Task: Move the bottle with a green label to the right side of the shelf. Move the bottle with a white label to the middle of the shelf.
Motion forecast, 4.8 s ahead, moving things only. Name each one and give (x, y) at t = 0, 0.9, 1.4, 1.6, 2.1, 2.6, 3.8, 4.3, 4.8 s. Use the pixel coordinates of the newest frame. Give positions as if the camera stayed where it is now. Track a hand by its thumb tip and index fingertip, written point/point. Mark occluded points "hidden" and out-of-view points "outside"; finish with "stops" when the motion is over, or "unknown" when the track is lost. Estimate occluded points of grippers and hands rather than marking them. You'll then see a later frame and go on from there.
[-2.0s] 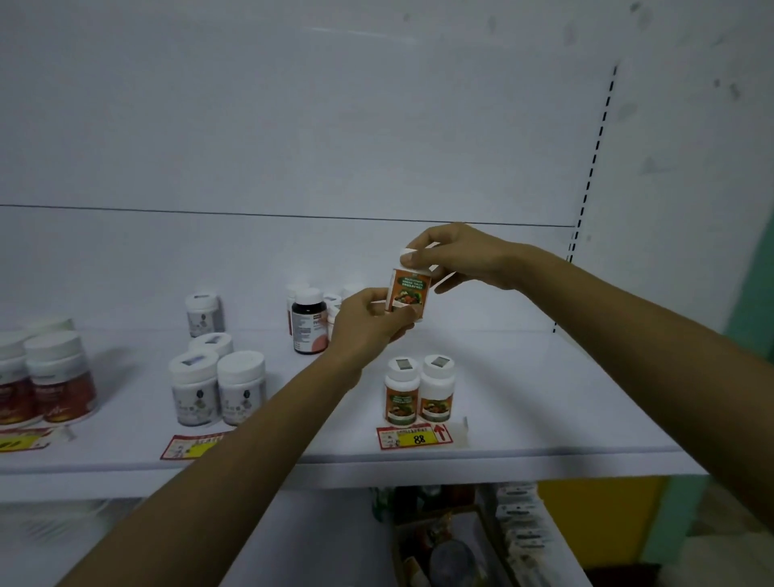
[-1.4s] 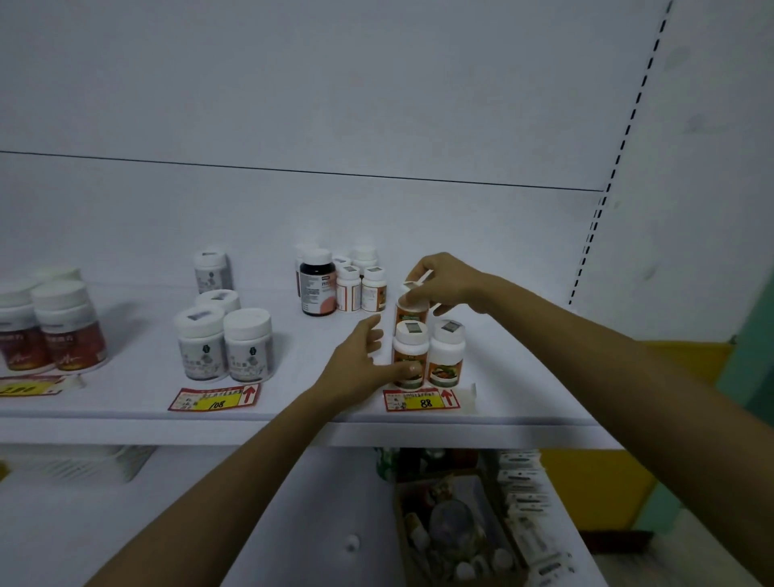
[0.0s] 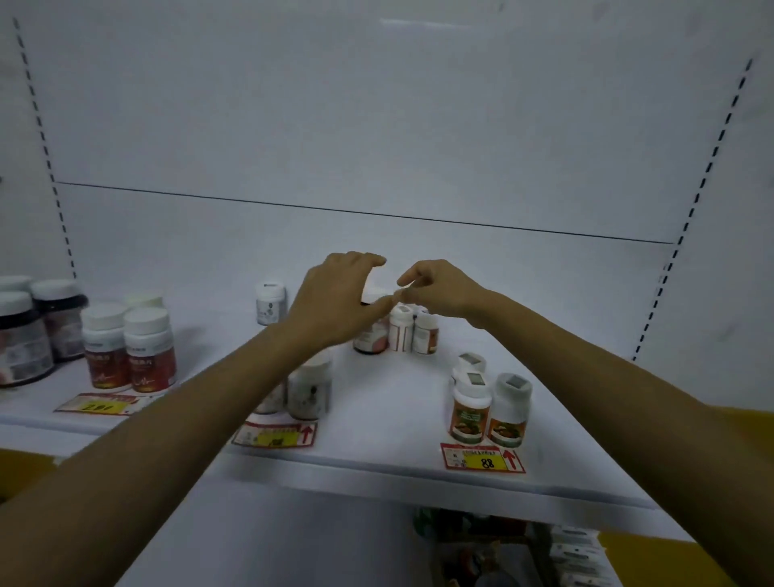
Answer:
white bottle with white label: (271, 304) (262, 302) (272, 304) (256, 262) (310, 284) (368, 358) (334, 352) (326, 287) (325, 329)
left hand: (396, 292)/(383, 250) (227, 285)/(240, 263) (234, 285)/(245, 259) (255, 275)/(253, 227) (332, 311)/(311, 268) (391, 406)/(361, 339) (366, 396)/(330, 329) (324, 331)/(301, 261) (328, 360)/(316, 318)
right hand: (393, 293)/(398, 285) (255, 299)/(263, 279) (265, 297)/(271, 281) (262, 253)/(269, 230) (333, 292)/(357, 262) (396, 363)/(405, 333) (374, 365)/(379, 344) (348, 278)/(370, 264) (329, 338)/(350, 315)

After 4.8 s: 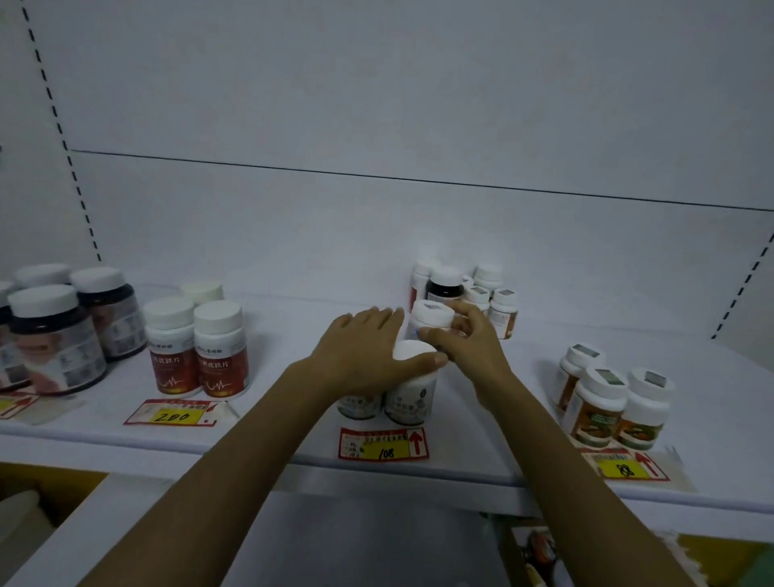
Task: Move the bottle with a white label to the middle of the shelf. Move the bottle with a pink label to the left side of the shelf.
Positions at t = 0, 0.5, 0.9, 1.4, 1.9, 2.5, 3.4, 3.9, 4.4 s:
white bottle with white label: (431, 322) (415, 337) (416, 337) (413, 337) stops
dark bottle with pink label: (444, 288) (444, 288) (444, 288) (444, 288) (444, 288) (439, 301) (371, 233) (331, 509) hidden
left hand: (438, 359)/(403, 307) (434, 358)/(415, 312) (433, 357)/(413, 314) (439, 363)/(402, 303) (433, 361)/(408, 317) (425, 319)/(403, 304) (405, 267)/(363, 204) (390, 505)/(306, 409) outside
right hand: (421, 330)/(440, 302) (434, 331)/(417, 328) (431, 333)/(421, 328) (439, 328)/(422, 334) (435, 331)/(424, 330) (434, 284)/(450, 258) (385, 183)/(400, 170) (357, 383)/(347, 328) outside/(189, 471)

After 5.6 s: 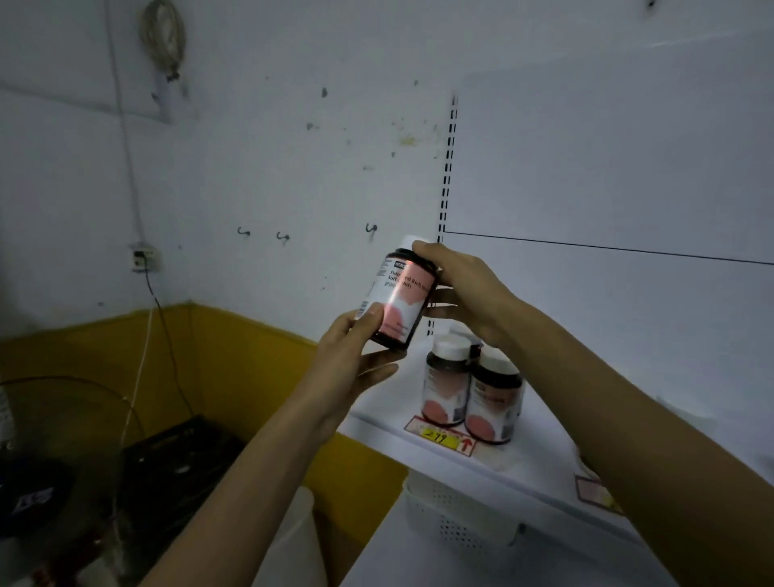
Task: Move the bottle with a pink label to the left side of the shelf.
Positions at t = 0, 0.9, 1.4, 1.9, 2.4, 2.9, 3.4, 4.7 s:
dark bottle with pink label: (400, 294) (470, 316) (464, 315) (463, 318) (469, 326) (472, 336) (464, 338) (473, 328)
left hand: (379, 306)/(385, 306) (440, 306)/(448, 307) (442, 323)/(458, 327) (453, 334)/(445, 321) (449, 330)/(454, 324) (452, 331)/(462, 325) (448, 327)/(465, 326) (439, 306)/(448, 302)
right hand: (412, 246)/(407, 266) (470, 309)/(473, 299) (472, 301)/(465, 290) (459, 301)/(466, 289) (461, 309)/(472, 303) (459, 304)/(475, 314) (460, 313)/(479, 313) (459, 297)/(488, 296)

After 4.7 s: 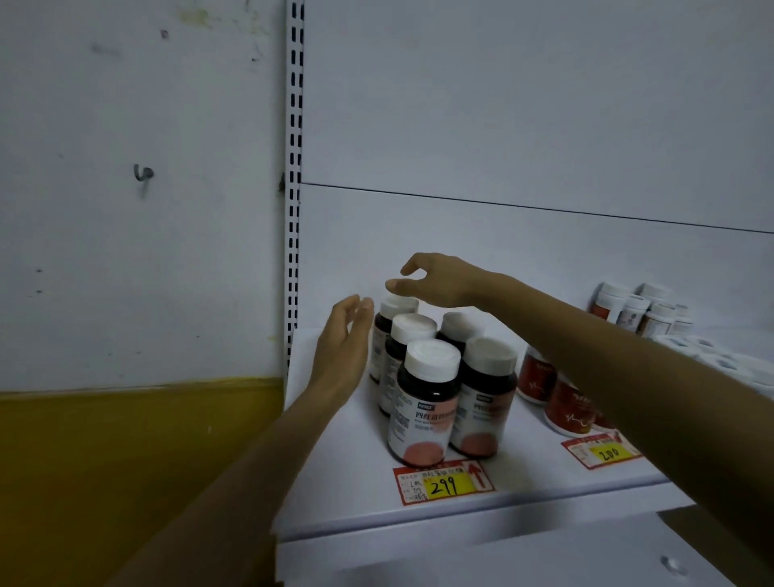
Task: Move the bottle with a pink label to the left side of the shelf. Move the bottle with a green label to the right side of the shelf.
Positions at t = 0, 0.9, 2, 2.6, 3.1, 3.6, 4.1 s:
small white bottle with green and orange label: hidden outside (666, 326) (756, 301) outside outside (763, 329)
left hand: (365, 298)/(358, 288) outside/(759, 288) (747, 309)/(715, 295) outside/(755, 269) outside outside outside/(754, 335)
right hand: (386, 280)/(403, 270) outside (672, 317)/(651, 305) (756, 270)/(737, 281) outside outside outside/(762, 305)

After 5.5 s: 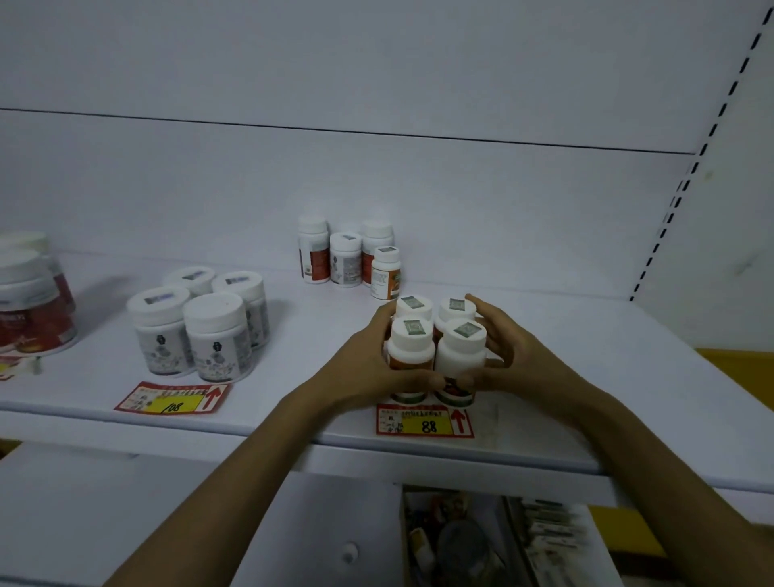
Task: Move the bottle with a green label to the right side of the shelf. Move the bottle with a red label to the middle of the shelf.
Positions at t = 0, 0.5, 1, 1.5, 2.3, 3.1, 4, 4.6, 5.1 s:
small white bottle with green and orange label: (386, 274) (386, 274) (386, 274) (387, 277) (346, 289) (407, 259) (414, 294) (411, 300) (411, 300)
left hand: (442, 377)/(422, 301) (428, 326)/(388, 268) (356, 298)/(334, 276) (370, 311)/(341, 279) (353, 317)/(338, 290) (335, 287)/(350, 287) (367, 303)/(388, 312) (327, 203)/(323, 208) (236, 217)/(249, 216)
right hand: (454, 385)/(457, 297) (461, 334)/(461, 290) (382, 252)/(390, 238) (374, 263)/(376, 249) (326, 245)/(359, 263) (384, 229)/(414, 227) (392, 287)/(405, 284) (338, 214)/(346, 201) (287, 227)/(306, 210)

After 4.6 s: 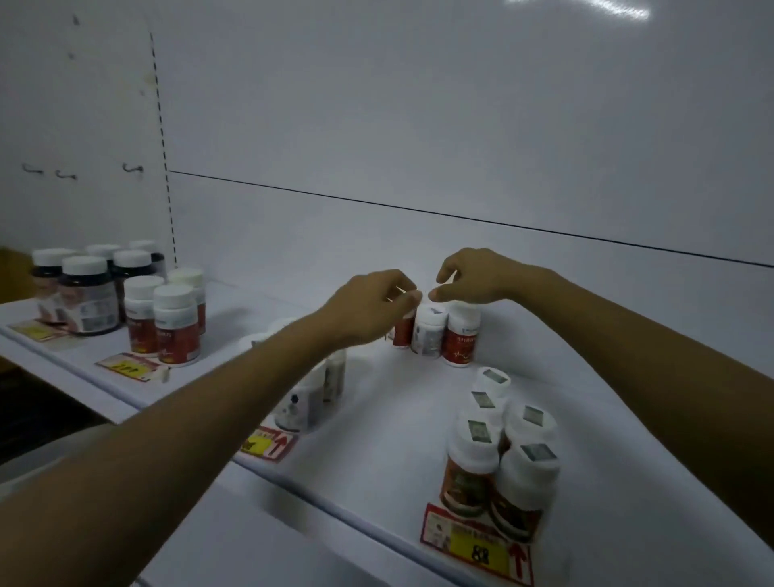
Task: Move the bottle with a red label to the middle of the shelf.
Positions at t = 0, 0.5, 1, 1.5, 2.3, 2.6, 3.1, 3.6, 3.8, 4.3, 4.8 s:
white bottle with red label: (403, 324) (398, 322) (352, 272) (310, 230) (185, 283) (155, 242) (233, 227) (232, 286) (232, 290) hidden hidden
left hand: (417, 286)/(414, 288) (338, 283)/(349, 282) (334, 277)/(329, 248) (246, 252)/(319, 256) (164, 331)/(131, 256) (147, 282)/(114, 218) (153, 270)/(180, 233) (156, 286)/(187, 273) (154, 286)/(185, 269) (172, 268)/(208, 238) (283, 285)/(312, 246)
right hand: (427, 294)/(438, 280) (380, 292)/(401, 279) (344, 240)/(362, 228) (312, 184)/(321, 147) (174, 230)/(190, 252) (143, 193)/(167, 213) (212, 198)/(242, 197) (197, 277)/(224, 281) (198, 281)/(222, 289) (215, 254)/(240, 263) (340, 261)/(365, 256)

